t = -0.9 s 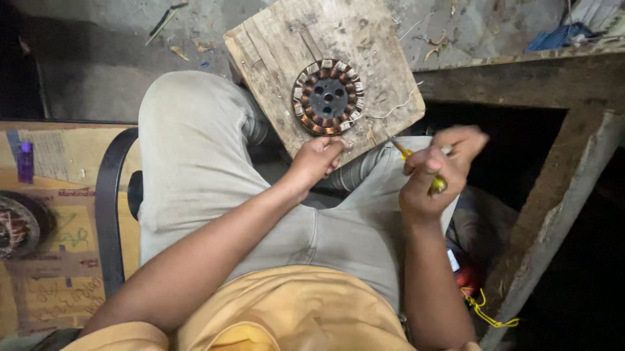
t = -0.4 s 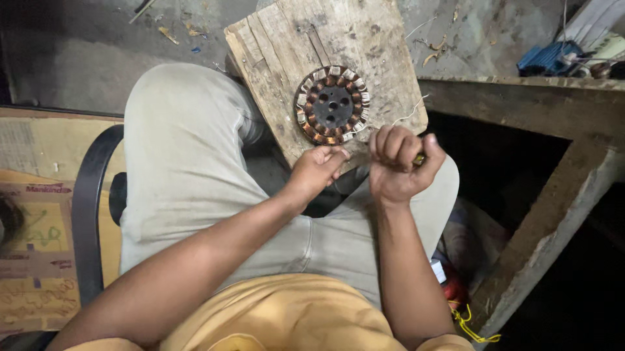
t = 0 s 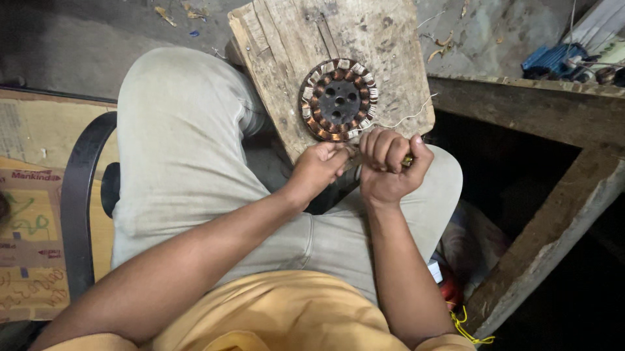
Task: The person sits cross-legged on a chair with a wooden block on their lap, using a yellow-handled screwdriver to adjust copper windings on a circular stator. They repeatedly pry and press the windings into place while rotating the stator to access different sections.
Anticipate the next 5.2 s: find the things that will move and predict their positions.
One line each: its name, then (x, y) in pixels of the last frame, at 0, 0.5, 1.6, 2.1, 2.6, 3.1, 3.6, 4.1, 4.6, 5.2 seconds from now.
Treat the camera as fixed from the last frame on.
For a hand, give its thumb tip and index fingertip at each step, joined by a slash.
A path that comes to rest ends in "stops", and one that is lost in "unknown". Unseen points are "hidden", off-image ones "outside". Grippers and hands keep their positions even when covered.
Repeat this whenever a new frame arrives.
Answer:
yellow-handled screwdriver: (383, 156) (376, 157) (391, 139) (398, 143) (388, 146) (355, 160) (397, 154) (385, 164) (379, 160) (399, 143)
left hand: (348, 151)/(353, 156) (347, 152)/(352, 151) (349, 154)/(353, 158) (351, 151)/(355, 156) (352, 149)/(355, 157) (342, 153)/(351, 151) (352, 152)/(352, 160) (352, 146)/(355, 152) (352, 148)/(355, 151) (350, 154)/(345, 146)
right hand: (422, 138)/(396, 171) (414, 140)/(390, 171) (425, 112)/(400, 145) (446, 121)/(413, 154) (436, 126)/(401, 158) (366, 160)/(352, 177) (446, 136)/(409, 163) (424, 147)/(391, 170) (426, 148)/(390, 171) (449, 121)/(413, 147)

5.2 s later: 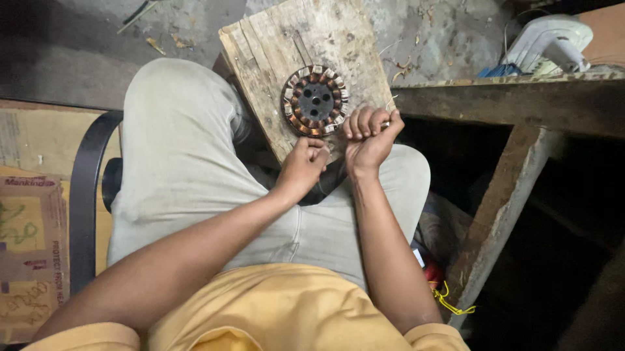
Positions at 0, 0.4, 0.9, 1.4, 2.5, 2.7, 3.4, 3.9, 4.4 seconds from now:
yellow-handled screwdriver: (363, 131) (357, 138) (353, 139) (347, 139) (338, 142) (336, 144) (355, 144) (374, 137) (402, 114)
left hand: (326, 152)/(321, 147) (329, 146)/(332, 148) (329, 148)/(330, 150) (326, 146)/(330, 148) (325, 146)/(327, 152) (325, 146)/(326, 154) (325, 145)/(328, 150) (328, 149)/(328, 155) (349, 149)/(353, 128)
right hand: (399, 108)/(375, 132) (395, 117)/(369, 143) (386, 120)/(362, 146) (378, 120)/(356, 146) (367, 124)/(344, 149) (366, 123)/(345, 148) (387, 127)/(361, 151) (411, 119)/(383, 141) (393, 110)/(412, 92)

